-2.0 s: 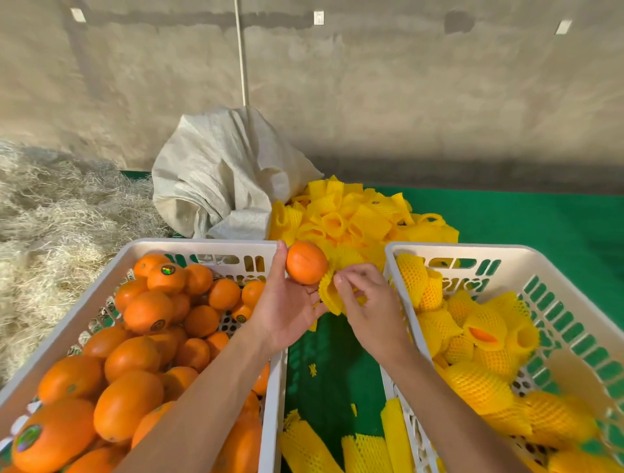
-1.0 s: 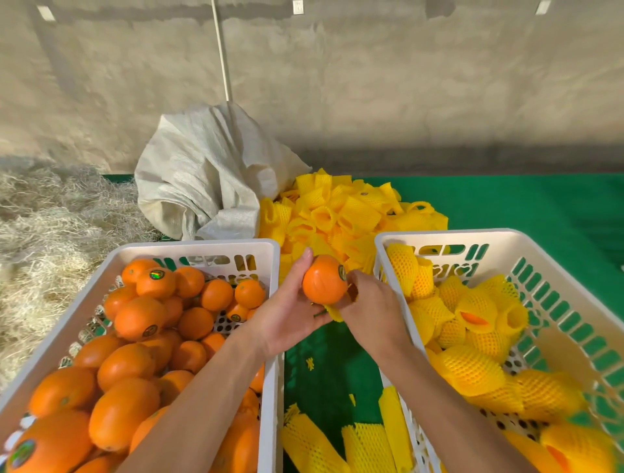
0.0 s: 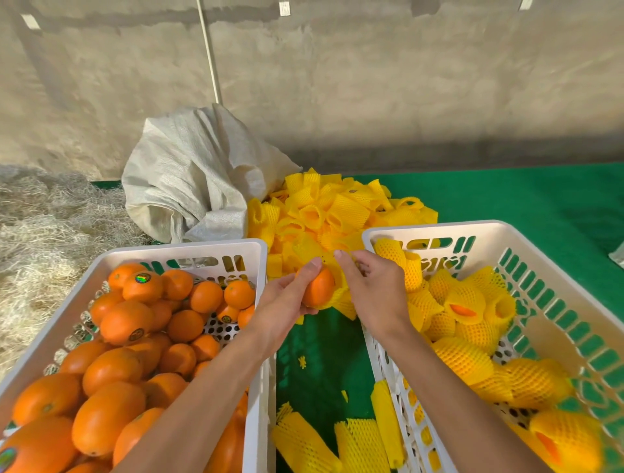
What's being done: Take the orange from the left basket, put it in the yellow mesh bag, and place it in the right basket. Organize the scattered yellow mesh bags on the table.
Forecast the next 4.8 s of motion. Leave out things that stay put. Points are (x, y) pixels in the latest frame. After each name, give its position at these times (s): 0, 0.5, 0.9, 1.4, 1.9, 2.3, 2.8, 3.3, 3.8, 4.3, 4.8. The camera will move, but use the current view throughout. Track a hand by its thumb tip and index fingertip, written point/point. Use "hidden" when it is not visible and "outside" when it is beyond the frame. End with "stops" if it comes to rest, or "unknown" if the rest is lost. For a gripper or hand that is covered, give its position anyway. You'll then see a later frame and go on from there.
orange with sticker: (318, 287) (313, 269) (322, 279) (303, 264) (305, 273) (310, 275) (325, 265) hidden hidden hidden hidden
yellow mesh sleeve: (338, 290) (325, 267) (328, 278) (310, 263) (306, 264) (313, 268) (325, 262) (395, 262) (473, 263) stops
pile of yellow mesh sleeves: (327, 215) (327, 215) (327, 215) (327, 215) (327, 215) (327, 215) (327, 215) (327, 215) (327, 215) (310, 186) (313, 214)
left hand: (323, 257)/(325, 275) (308, 272)/(312, 270) (340, 285)/(321, 260) (318, 272)/(295, 242) (322, 266)/(287, 263) (329, 275)/(306, 255) (319, 293)/(312, 244) (346, 303)/(339, 271) (328, 305)/(320, 287) (311, 226)/(307, 209) (292, 222)/(287, 209)
right hand: (339, 250)/(353, 281) (331, 271)/(336, 250) (342, 265)/(333, 251) (335, 267)/(331, 265) (320, 277)/(328, 261) (333, 272)/(327, 261) (309, 273)/(344, 247) (381, 261)/(399, 235) (339, 295)/(341, 285) (312, 238)/(323, 220) (295, 225)/(315, 213)

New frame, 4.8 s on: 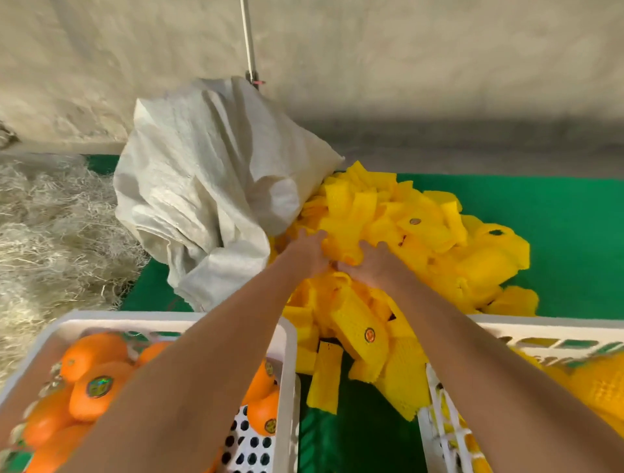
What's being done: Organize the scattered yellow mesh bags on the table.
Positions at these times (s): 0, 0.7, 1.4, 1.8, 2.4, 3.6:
pile of yellow mesh sleeves: (366, 263) (372, 303) (392, 368) (368, 307) (365, 343) (370, 288)
left hand: (330, 257)/(324, 233) (326, 318)/(334, 307) (331, 290)/(304, 318) (271, 304)/(253, 328) (268, 300)/(255, 331) (266, 292)/(259, 323)
right hand: (335, 262)/(361, 241) (325, 337)/(348, 326) outside/(403, 427) (322, 254)/(356, 251) (331, 353)/(339, 353) (322, 302)/(320, 284)

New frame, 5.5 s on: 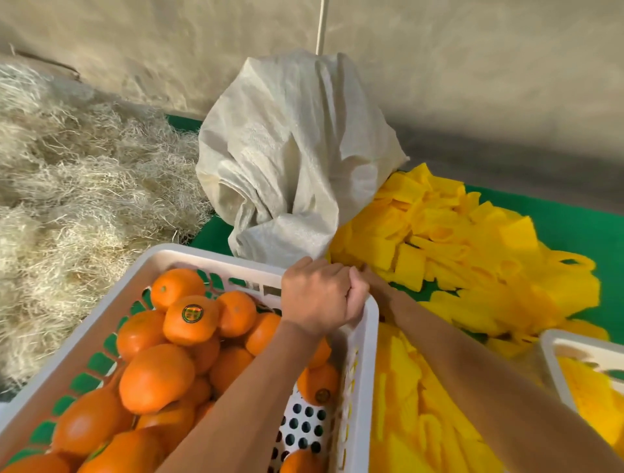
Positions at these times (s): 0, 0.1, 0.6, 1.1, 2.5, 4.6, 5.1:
pile of yellow mesh sleeves: (419, 307) (421, 314) (447, 357) (461, 420) (459, 255) hidden hidden
left hand: (347, 263)/(339, 293) (349, 263)/(339, 294) (349, 279)/(339, 302) (432, 412)/(443, 419) (434, 208)/(410, 185) unknown
right hand: (353, 285)/(352, 273) (356, 309)/(351, 292) (423, 342)/(437, 306) (544, 449)/outside (524, 224)/(554, 232) unknown

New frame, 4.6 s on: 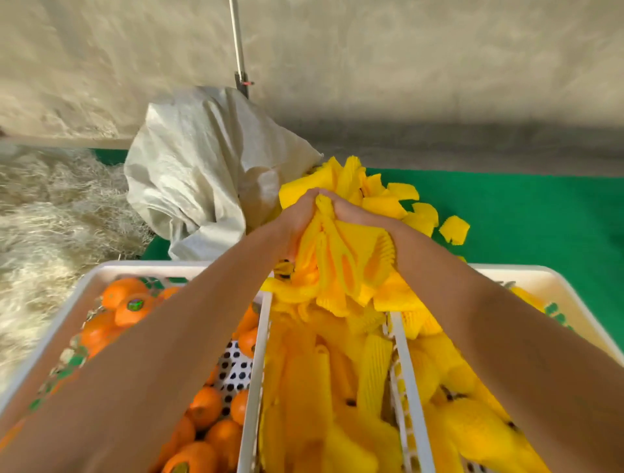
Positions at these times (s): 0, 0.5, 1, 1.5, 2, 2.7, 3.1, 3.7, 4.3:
yellow mesh sleeve: hidden hidden (403, 350) hidden hidden (435, 340) (341, 354) (322, 389) (322, 389)

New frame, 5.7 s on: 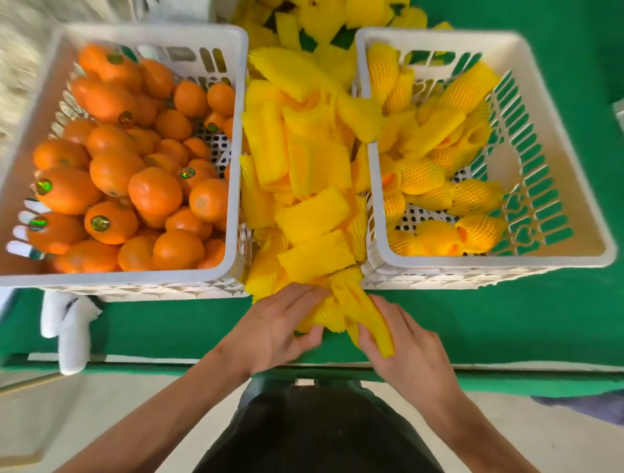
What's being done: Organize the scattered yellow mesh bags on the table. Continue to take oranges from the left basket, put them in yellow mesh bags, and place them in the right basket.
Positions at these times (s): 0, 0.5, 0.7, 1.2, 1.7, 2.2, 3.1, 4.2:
pile of yellow mesh sleeves: (304, 161) (304, 161) (304, 161) (304, 161) (304, 161) (304, 161) (304, 161) (307, 147)
handful of yellow mesh sleeves: (339, 305) (319, 86) (285, 3) (299, 90) (303, 95) hidden hidden hidden
handful of yellow mesh sleeves: hidden (271, 311) (271, 311) (271, 311) (271, 311) (300, 315) (294, 283) outside
left hand: (320, 326)/(324, 293) (311, 124)/(290, 68) (299, 48)/(279, 24) (289, 144)/(276, 113) (311, 227)/(310, 192) (318, 358)/(311, 282) (299, 272)/(301, 237) (304, 129)/(289, 79)
right hand: (363, 323)/(373, 296) (327, 120)/(362, 58) (305, 50)/outside (304, 156)/(312, 112) (315, 227)/(320, 196) (312, 353)/(320, 290) (311, 282)/(311, 246) (307, 123)/(315, 71)

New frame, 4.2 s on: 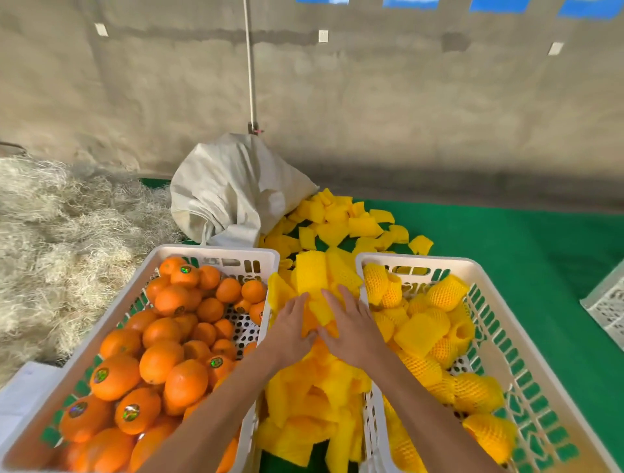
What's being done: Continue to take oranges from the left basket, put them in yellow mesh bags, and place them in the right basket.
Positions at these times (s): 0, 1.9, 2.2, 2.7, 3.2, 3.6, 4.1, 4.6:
orange: hidden (234, 335) (311, 311) (311, 324) (304, 331) (303, 331) (315, 342) (309, 336)
yellow mesh sleeve: hidden (362, 286) (336, 297) (338, 336) (332, 352) (331, 351) (337, 327) (333, 329)
left hand: (315, 330)/(306, 291) (246, 339)/(237, 326) (311, 312)/(307, 318) (301, 315)/(334, 323) (293, 319)/(334, 334) (290, 318)/(338, 341) (313, 332)/(329, 332) (306, 336)/(317, 335)
right hand: (317, 325)/(325, 287) (387, 285)/(373, 299) (347, 305)/(340, 302) (344, 340)/(340, 327) (333, 341)/(331, 331) (335, 352)/(331, 352) (341, 342)/(338, 345) (325, 344)/(328, 319)

